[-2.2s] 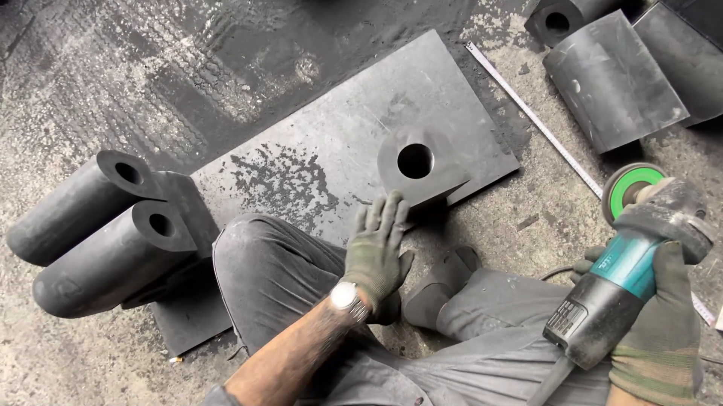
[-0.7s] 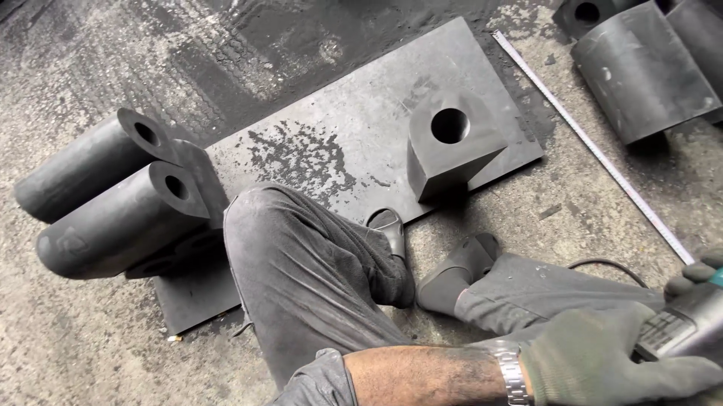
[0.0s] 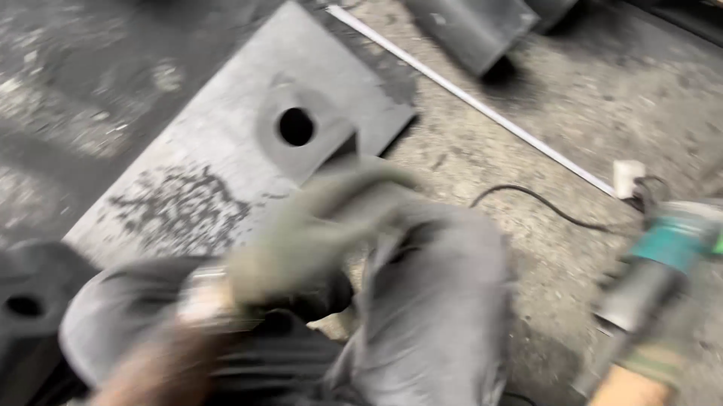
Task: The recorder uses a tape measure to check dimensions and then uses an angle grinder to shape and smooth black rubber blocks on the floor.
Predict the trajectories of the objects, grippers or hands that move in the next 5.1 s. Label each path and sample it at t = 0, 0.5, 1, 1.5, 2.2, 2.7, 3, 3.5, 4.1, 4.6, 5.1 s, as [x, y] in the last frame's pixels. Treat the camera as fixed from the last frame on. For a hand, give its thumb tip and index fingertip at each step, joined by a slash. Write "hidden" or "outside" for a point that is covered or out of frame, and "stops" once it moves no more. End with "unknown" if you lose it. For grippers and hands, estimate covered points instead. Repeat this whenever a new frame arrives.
teal angle grinder with green disc: [657, 268] [534, 256] [536, 262] [552, 257] stops
white measuring tape: [480, 104] [480, 104] [480, 104] [480, 104] [464, 119] [392, 101] [370, 163] [334, 153] [355, 165] [356, 170] [355, 172]
black D-shaped rubber block with hole: [305, 138] [305, 138] [305, 138] [298, 190] [272, 110] [313, 183] [349, 191] [346, 183] stops
left hand: [397, 215]/[420, 192] [231, 160]/[240, 155] [266, 183]/[255, 171] [280, 232]/[291, 194] [234, 99]/[206, 99] [271, 193]/[270, 198] [309, 195]/[301, 205] [256, 192]/[262, 191] [266, 195]/[272, 203] stops
right hand: [633, 218]/[612, 230] [503, 259]/[528, 263] [506, 288]/[546, 297] [476, 216]/[486, 213] [490, 135]/[500, 134] [477, 122]/[485, 124] [457, 154]/[463, 154] [472, 175]/[481, 175] [495, 177]/[498, 182] [500, 180]/[501, 184] [502, 181]/[503, 187]

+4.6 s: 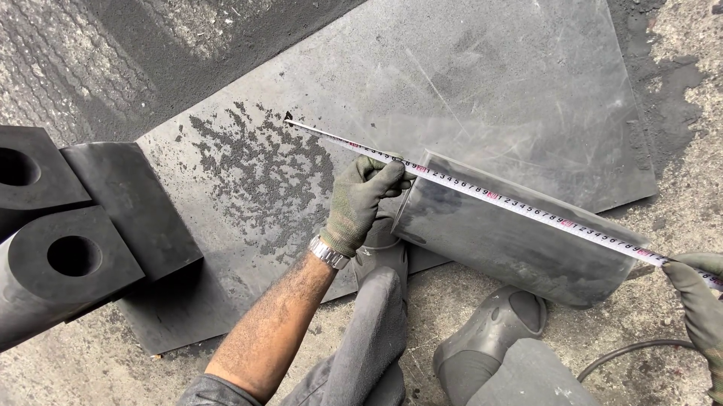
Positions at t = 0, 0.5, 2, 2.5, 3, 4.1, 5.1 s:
white measuring tape: [542, 217] [536, 217] [706, 242] [697, 240] [685, 238] outside outside
black D-shaped rubber block with hole: [516, 233] [516, 233] [516, 233] [516, 233] [516, 233] [514, 215] [471, 223]
left hand: [394, 164]/[392, 171] [392, 164]/[389, 171] [379, 150]/[380, 152] [383, 149]/[381, 156] [381, 149]/[380, 152] [397, 158]/[392, 151] [347, 125]/[353, 141]
right hand: [674, 266]/[666, 266] [674, 267]/[666, 270] [649, 255]/[661, 260] [648, 257]/[663, 259] [643, 256]/[656, 257] outside [472, 337]/[514, 299]

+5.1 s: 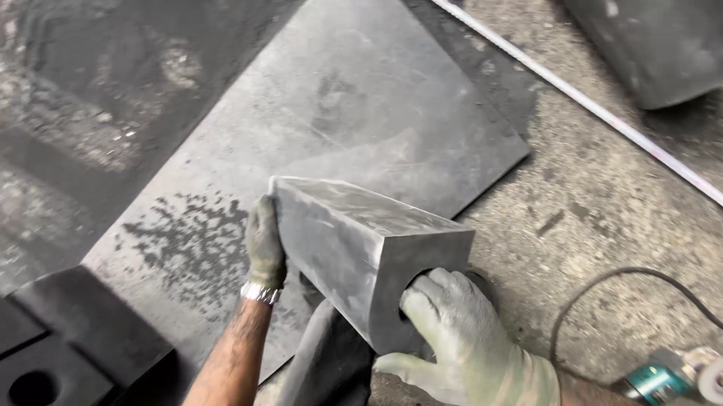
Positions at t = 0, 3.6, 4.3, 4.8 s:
black D-shaped rubber block with hole: [367, 257] outside hidden hidden
left hand: [263, 201]/[277, 212] [71, 238]/[29, 232] [88, 256]/[63, 242] [349, 283]/[349, 245]
right hand: [384, 363]/[408, 315] [503, 148]/[506, 126] [481, 216]/[500, 205] outside

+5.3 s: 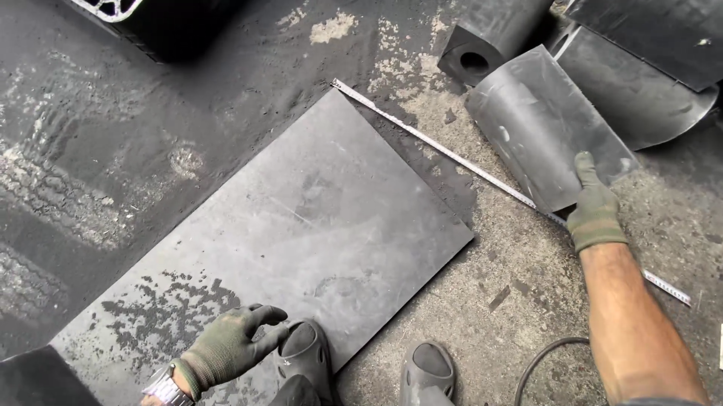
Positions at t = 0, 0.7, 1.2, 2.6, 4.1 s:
teal angle grinder with green disc: hidden hidden hidden outside [622, 364]
black D-shaped rubber block with hole: [551, 126] [419, 197] [320, 255] [325, 287] [354, 279]
left hand: [288, 333]/[286, 320] [296, 320]/[300, 313] [310, 222]/[322, 195] [354, 330]/[307, 305] outside
right hand: [584, 155]/[581, 166] [453, 227]/[494, 228] [386, 300]/[350, 277] outside outside

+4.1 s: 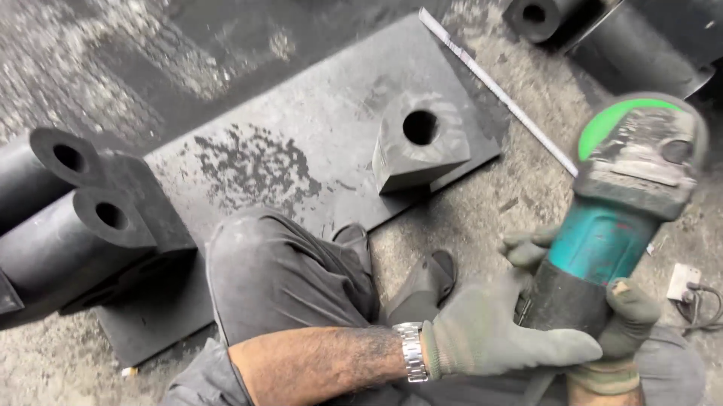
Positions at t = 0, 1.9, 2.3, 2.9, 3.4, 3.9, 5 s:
teal angle grinder with green disc: [610, 231] [501, 281] [488, 280] [481, 275] [476, 259] [478, 252] [497, 251]
right hand: [618, 289]/[542, 230] [490, 266]/[480, 260] [478, 262]/[472, 256] [470, 255]/[465, 251] [462, 249]/[459, 246] [457, 238]/[456, 237] [469, 239]/[466, 236]

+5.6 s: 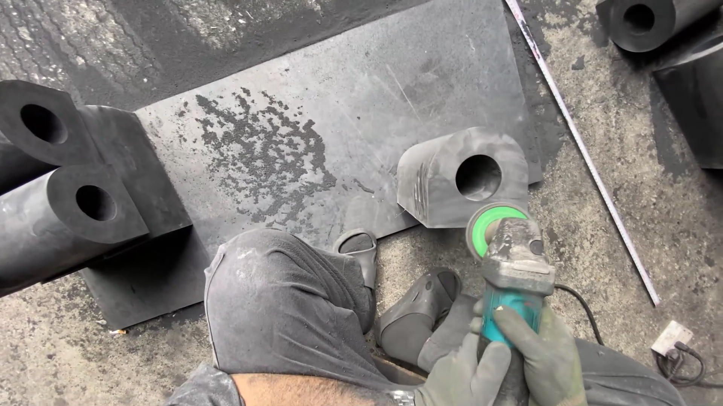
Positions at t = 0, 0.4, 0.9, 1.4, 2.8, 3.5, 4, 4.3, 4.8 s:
teal angle grinder with green disc: [514, 295] [503, 282] [507, 287] [517, 295] [523, 292] [482, 308] [492, 318] [503, 309] [490, 299]
left hand: [492, 366]/[492, 340] [487, 350]/[485, 335] [482, 344]/[478, 326] [490, 366]/[490, 341] [495, 369]/[500, 340] [483, 380]/[480, 352] [487, 385]/[491, 362] [476, 377]/[481, 356] [477, 372]/[478, 348]
right hand: [500, 308]/[489, 297] [490, 295]/[483, 283] [495, 302]/[483, 291] [502, 304]/[490, 292] [509, 305]/[499, 292] [475, 325]/[471, 307] [486, 338]/[480, 321] [490, 328]/[481, 310] [481, 318]/[471, 304]

